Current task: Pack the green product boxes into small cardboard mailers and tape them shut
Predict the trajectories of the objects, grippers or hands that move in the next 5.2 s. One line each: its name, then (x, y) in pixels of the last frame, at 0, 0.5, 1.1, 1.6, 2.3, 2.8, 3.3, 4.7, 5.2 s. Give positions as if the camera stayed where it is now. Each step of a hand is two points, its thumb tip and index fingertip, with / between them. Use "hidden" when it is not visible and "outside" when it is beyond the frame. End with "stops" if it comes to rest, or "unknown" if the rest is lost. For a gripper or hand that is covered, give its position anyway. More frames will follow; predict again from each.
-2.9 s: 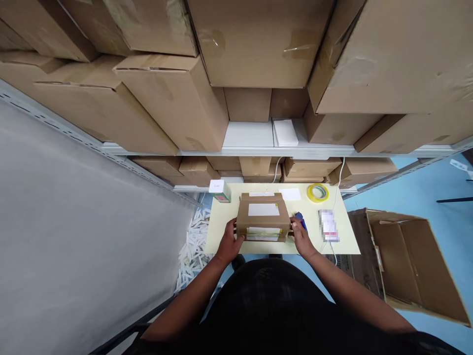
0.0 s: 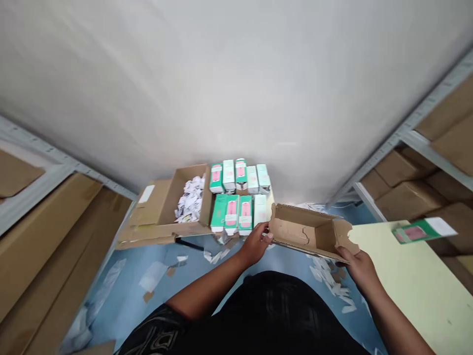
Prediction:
small cardboard mailer box: (309, 233) (248, 217) (236, 204) (225, 207) (208, 210) (210, 214) (227, 219) (419, 258) (411, 255)
wad of crumpled white paper: hidden hidden hidden hidden (167, 178) (193, 214) (214, 220) (406, 245) (405, 248)
left hand: (272, 233)/(275, 224) (189, 204)/(188, 198) (196, 209)/(195, 200) (187, 202)/(190, 197) (154, 180)/(156, 177) (173, 212)/(185, 202) (190, 205)/(201, 200) (397, 208)/(397, 209) (442, 226)/(438, 214)
right hand: (337, 245)/(335, 251) (265, 218)/(269, 225) (252, 196)/(257, 204) (236, 205)/(242, 213) (220, 215)/(225, 230) (217, 219)/(223, 230) (247, 233)/(249, 243) (438, 289)/(429, 291) (439, 290)/(430, 287)

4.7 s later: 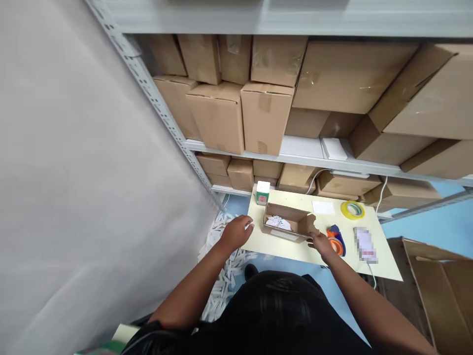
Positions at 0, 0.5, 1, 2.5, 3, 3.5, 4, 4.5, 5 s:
small cardboard mailer box: (288, 223) (285, 224) (293, 220) (286, 225) (295, 234) (267, 277) outside outside outside
green and white product box: (262, 193) (264, 189) (265, 184) (285, 229) (294, 236) (265, 277) outside outside outside
left hand: (252, 226)/(253, 224) (272, 191)/(264, 185) (262, 184)/(253, 184) (267, 226)/(263, 221) (274, 241)/(271, 240) outside/(244, 327) unknown
right hand: (308, 233)/(307, 234) (309, 232)/(305, 230) (320, 212)/(319, 210) (307, 232)/(308, 233) (315, 233)/(315, 236) (288, 261)/(290, 262) outside outside outside

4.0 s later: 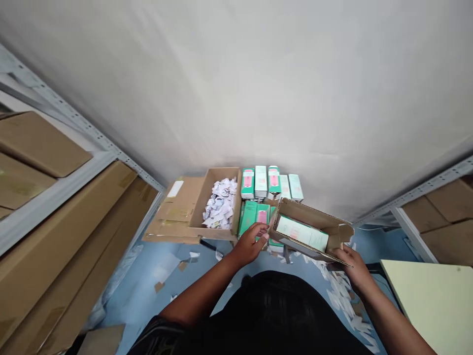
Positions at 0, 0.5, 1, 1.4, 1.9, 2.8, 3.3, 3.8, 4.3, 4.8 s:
small cardboard mailer box: (308, 233) (265, 226) (260, 215) (256, 214) (249, 217) (443, 342) outside outside outside outside
green and white product box: (302, 234) (255, 227) (256, 212) (249, 213) (236, 216) outside outside outside outside hidden
wad of crumpled white paper: hidden (226, 211) (224, 205) (235, 201) (254, 217) (412, 320) (458, 330) outside stops
left hand: (267, 235)/(270, 230) (220, 217)/(221, 206) (224, 204)/(225, 200) (218, 192)/(226, 188) (234, 208)/(244, 206) (453, 338)/(467, 330) (470, 301)/outside outside (469, 296)/outside outside
right hand: (331, 249)/(331, 254) (283, 234)/(286, 241) (280, 216)/(281, 220) (276, 220)/(277, 224) unknown

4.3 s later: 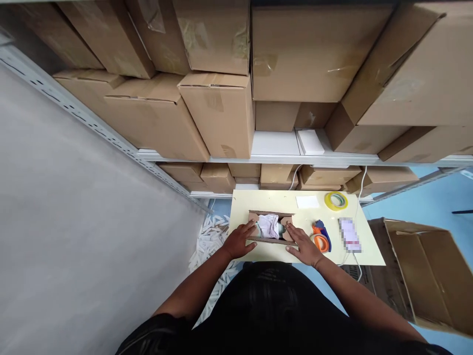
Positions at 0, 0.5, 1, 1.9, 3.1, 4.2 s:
orange and blue tape dispenser: (320, 237) (320, 237) (320, 237) (317, 233) (269, 223) (268, 226)
left hand: (256, 244)/(258, 227) (256, 220)/(253, 204) (255, 226)/(258, 224) (262, 226)/(266, 222) (258, 217)/(261, 222) (244, 227)/(246, 221)
right hand: (287, 246)/(285, 226) (286, 232)/(289, 218) (286, 233)/(288, 225) (323, 235)/(324, 234) (276, 231)/(276, 218) (273, 233)/(276, 222)

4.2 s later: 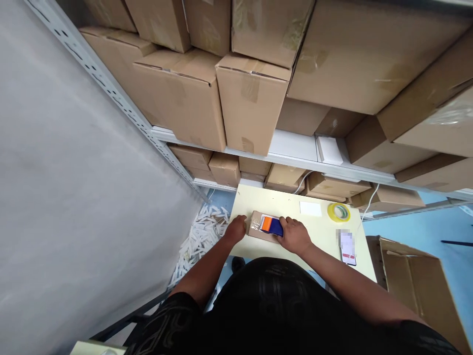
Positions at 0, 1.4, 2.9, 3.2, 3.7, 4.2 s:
small cardboard mailer box: (265, 228) hidden (271, 226) (275, 225) (281, 220) (281, 220)
orange and blue tape dispenser: (271, 226) (311, 238) (320, 242) (320, 242) (320, 234) (318, 238)
right hand: (277, 234)/(281, 223) (320, 246)/(314, 229) (301, 255)/(300, 235) (294, 239)/(291, 234) (315, 236)/(315, 232) (323, 241)/(322, 241)

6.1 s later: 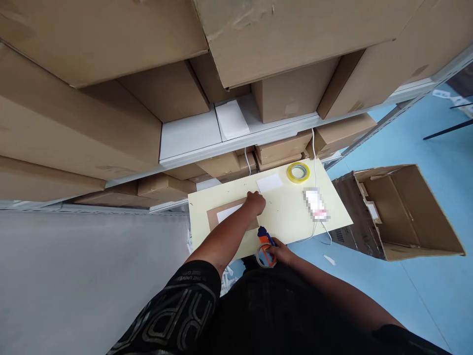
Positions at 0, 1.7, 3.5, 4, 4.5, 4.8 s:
small cardboard mailer box: (231, 216) (233, 217) (238, 218) (242, 215) (243, 213) (230, 219)
orange and blue tape dispenser: (266, 248) (258, 253) (261, 222) (272, 238) (262, 254) (261, 224)
left hand: (262, 214)/(262, 209) (240, 241)/(227, 220) (240, 252)/(234, 227) (241, 245)/(237, 226) (251, 242)/(243, 222) (247, 246)/(242, 224)
right hand: (267, 249)/(265, 244) (258, 254)/(259, 249) (261, 220)/(263, 220) (274, 240)/(274, 235) (263, 254)/(264, 248) (263, 225)/(264, 223)

